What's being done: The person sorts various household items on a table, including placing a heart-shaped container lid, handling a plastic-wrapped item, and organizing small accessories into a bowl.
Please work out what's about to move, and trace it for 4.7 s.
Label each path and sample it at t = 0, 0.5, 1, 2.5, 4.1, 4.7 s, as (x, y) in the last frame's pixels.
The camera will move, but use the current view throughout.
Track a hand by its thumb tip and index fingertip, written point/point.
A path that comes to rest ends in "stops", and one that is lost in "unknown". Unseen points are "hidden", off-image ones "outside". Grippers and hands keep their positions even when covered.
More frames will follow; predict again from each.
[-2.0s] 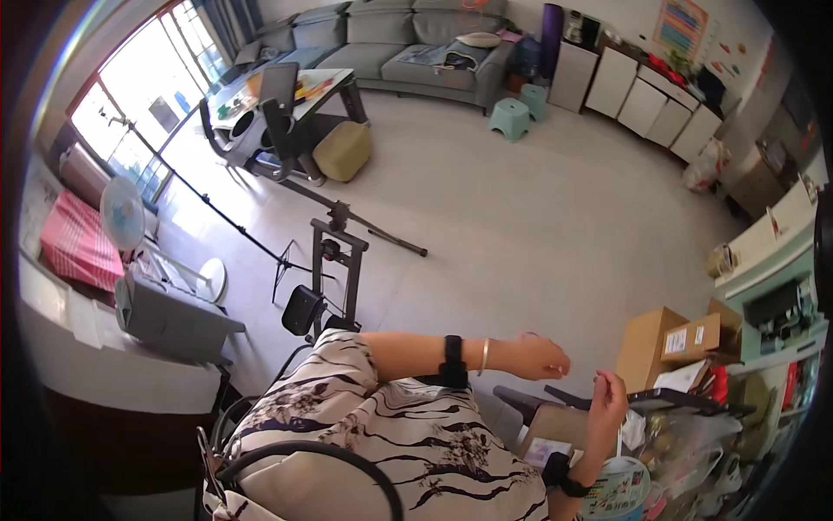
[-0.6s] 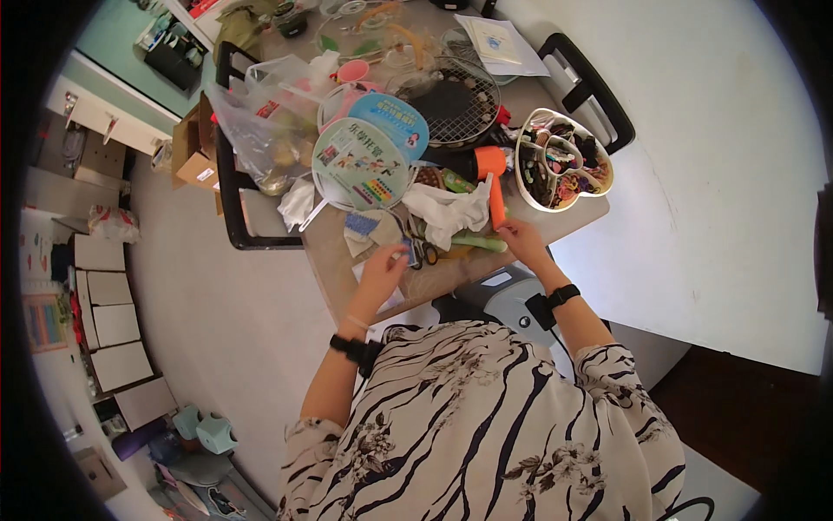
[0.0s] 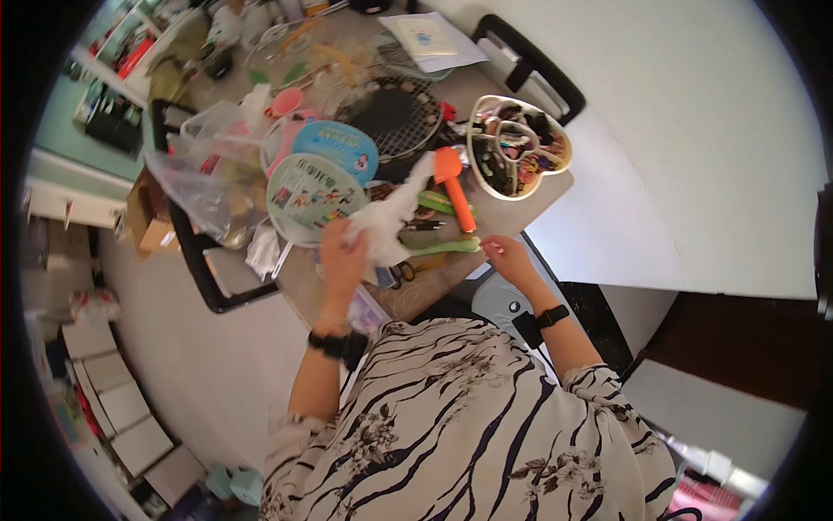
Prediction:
white crumpled tissue: (388, 219) (341, 256) (338, 262) (328, 233) hidden hidden
stack of papers with yellow notebook: (431, 40) (431, 40) (431, 40) (439, 40) (345, 255) (343, 265)
mint green heart-shaped lid: (401, 57) (401, 57) (401, 57) (401, 57) (401, 57) (416, 42)
left hand: (361, 233)/(347, 217) (319, 287)/(312, 263) (320, 286)/(305, 272) (359, 190)/(350, 175) (342, 272)/(342, 263) (339, 282)/(337, 276)
right hand: (485, 246)/(483, 243) (483, 225)/(480, 221) (464, 105)/(460, 106) (464, 61)/(462, 61) (435, 125)/(435, 137) (443, 69)/(439, 71)

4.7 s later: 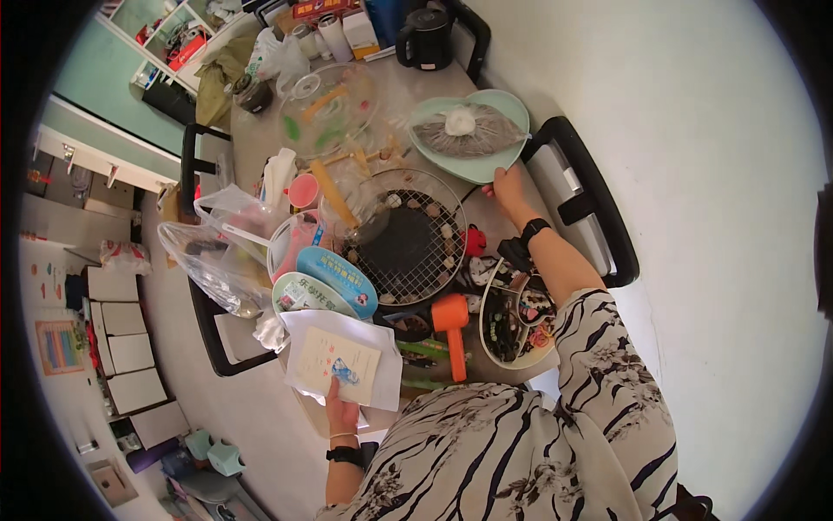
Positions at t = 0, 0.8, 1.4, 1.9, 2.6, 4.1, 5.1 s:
stack of papers with yellow notebook: (341, 362) (335, 351) (324, 364) (327, 344) (337, 325) (311, 345) (313, 359)
mint green heart-shaped lid: (469, 134) (535, 305) (538, 301) (538, 301) (539, 296) (527, 315) (527, 315)
clear plastic bag of dark contents: (466, 130) (542, 298) (544, 298) (543, 296) (541, 294) (540, 303) (540, 303)
left hand: (334, 378)/(335, 366) (326, 369)/(334, 356) (312, 386)/(320, 372) (307, 368)/(313, 346) (312, 350)/(322, 327) (291, 369)/(297, 347) (296, 386)/(303, 366)
right hand: (498, 169)/(494, 169) (576, 336)/(572, 327) (578, 327)/(590, 317) (574, 333)/(592, 320) (562, 332)/(552, 326) (542, 326)/(537, 332) (482, 261)/(485, 255)

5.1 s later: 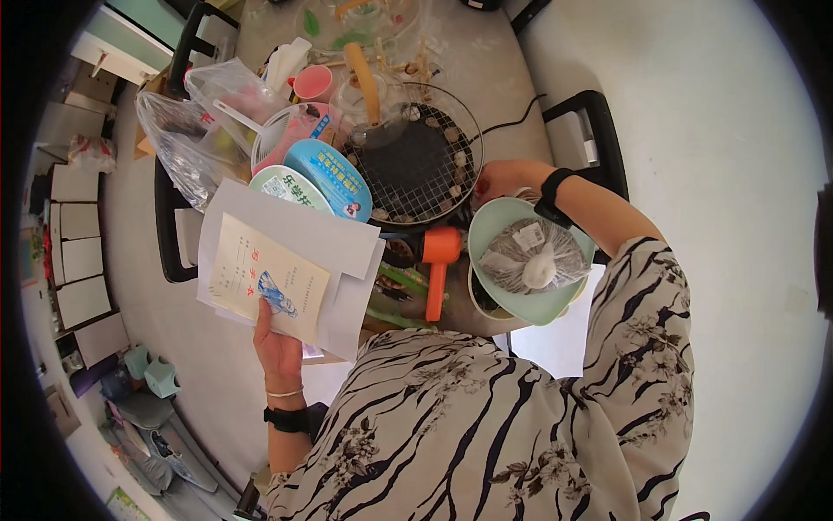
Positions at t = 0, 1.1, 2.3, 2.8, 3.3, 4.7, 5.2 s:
stack of papers with yellow notebook: (284, 271) (273, 259) (292, 232) (420, 215) (294, 272) (259, 141) (244, 151)
black and white fabric scrunchie: hidden (581, 169) (483, 307) (544, 298) (412, 295) (312, 214) (375, 267)
red pom-pom hair tie: (488, 179) (488, 179) (460, 286) (429, 276) (397, 266) (303, 201) (380, 226)
left hand: (260, 302)/(270, 278) (249, 287)/(258, 265) (267, 262)/(280, 229) (385, 233)/(401, 211) (282, 290)/(288, 272) (239, 151)/(228, 142) (218, 164)/(194, 151)
right hand: (480, 202)/(483, 198) (592, 142)/(583, 137) (473, 301)/(450, 281) (563, 271)/(534, 242) (382, 285)/(383, 269) (292, 195)/(298, 186) (383, 223)/(375, 212)

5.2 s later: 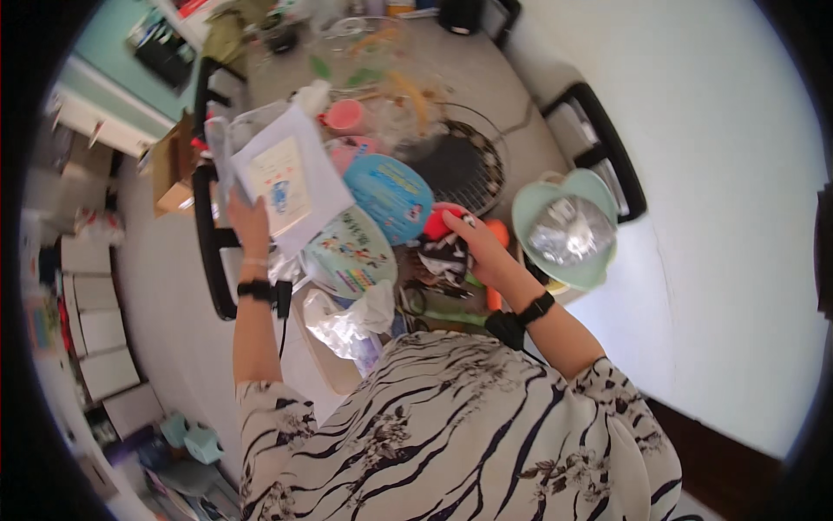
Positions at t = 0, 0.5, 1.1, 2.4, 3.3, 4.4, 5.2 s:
mint green heart-shaped lid: (566, 228) (566, 228) (566, 228) (558, 227) (554, 227) (567, 252) (561, 233)
clear plastic bag of dark contents: (570, 231) (570, 231) (570, 231) (576, 232) (460, 287) (498, 284) (498, 284)
black and white fabric scrunchie: (444, 257) (465, 265) (473, 328) (503, 274) hidden (476, 282) (490, 298)
red pom-pom hair tie: (442, 220) (481, 245) (573, 296) (603, 277) (595, 277) hidden (606, 283)
left hand: (261, 198)/(234, 186) (463, 262)/(472, 239) (488, 291)/(492, 301) (529, 235)/(519, 227) (434, 324)/(432, 313) (502, 233)/(525, 250) (515, 258)/(500, 264)
right hand: (448, 213)/(435, 209) (502, 235)/(471, 237) (581, 286)/(578, 278) (602, 265)/(604, 264) (597, 257)/(592, 255) (624, 226)/(623, 210) (614, 253)/(610, 256)

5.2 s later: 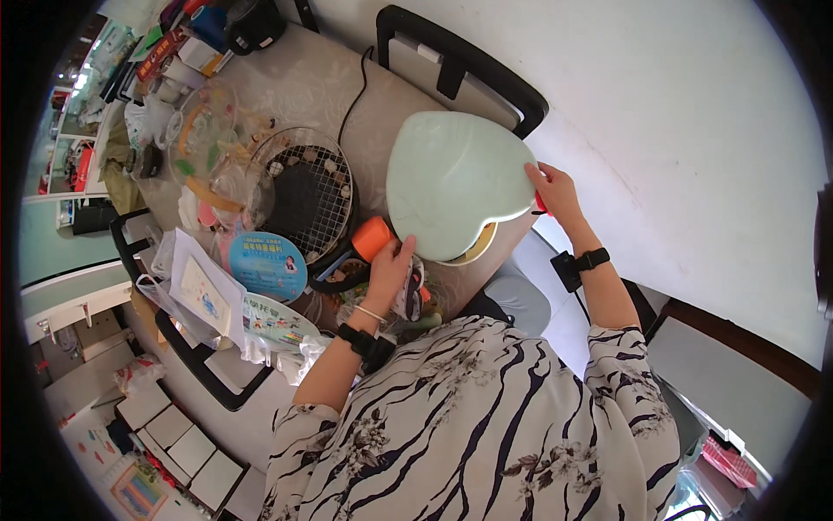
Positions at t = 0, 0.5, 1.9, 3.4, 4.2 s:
black and white fabric scrunchie: (411, 289) (428, 304) (419, 288) (401, 204) (416, 264)
red pom-pom hair tie: (540, 203) (540, 199) (544, 188) (544, 191) (520, 225)
left hand: (412, 240)/(408, 247) (438, 257)/(431, 268) (420, 238)/(409, 252) (410, 164)/(393, 155) (417, 227)/(403, 224)
right hand: (529, 167)/(533, 167) (533, 167)/(538, 156) (533, 159)/(540, 161) (529, 164)/(536, 169) (510, 195)/(511, 209)

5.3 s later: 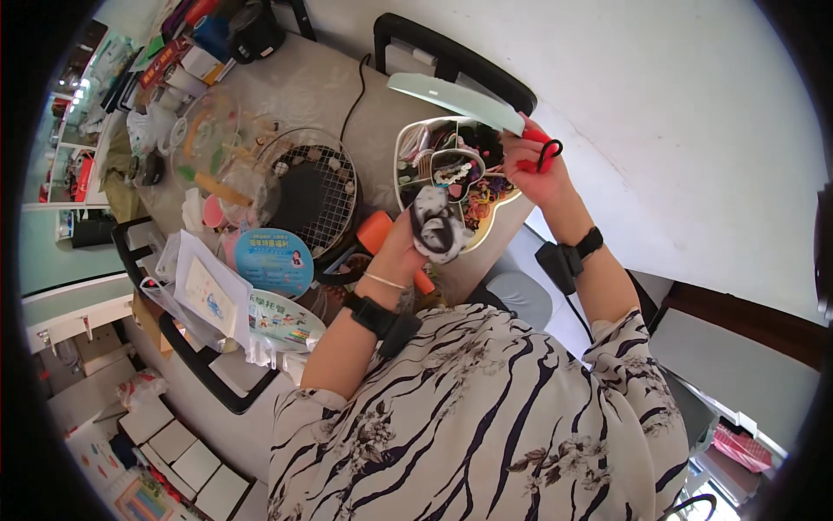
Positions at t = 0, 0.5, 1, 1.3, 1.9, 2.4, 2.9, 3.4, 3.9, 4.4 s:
mint green heart-shaped lid: (457, 102) (467, 123) (463, 132) (464, 133) (463, 134) (465, 149) (469, 120) (465, 120) stops
black and white fabric scrunchie: (437, 227) (475, 203) (469, 207) (477, 205) (481, 201) (479, 202) (476, 206) (473, 208) (471, 211) (481, 202)
red pom-pom hair tie: (538, 148) (549, 161) (546, 162) (547, 163) (543, 163) (533, 185) (473, 211) (461, 175) (466, 169) (466, 169)
left hand: (427, 197)/(439, 195) (471, 216)/(470, 181) (473, 239)/(473, 231) (467, 215)/(463, 192) (485, 232)/(484, 227) (451, 172)/(476, 175) (437, 87)/(450, 101) (415, 89)/(430, 102) (404, 88)/(420, 100) (401, 87)/(416, 100)
right hand: (525, 115)/(534, 128) (536, 130)/(535, 138) (534, 128)/(542, 143) (535, 131)/(543, 144) (535, 130)/(537, 139) (529, 148)/(517, 159) (473, 217)/(466, 192) (461, 204)/(455, 197) (478, 205)/(474, 197) (479, 227)/(480, 225)

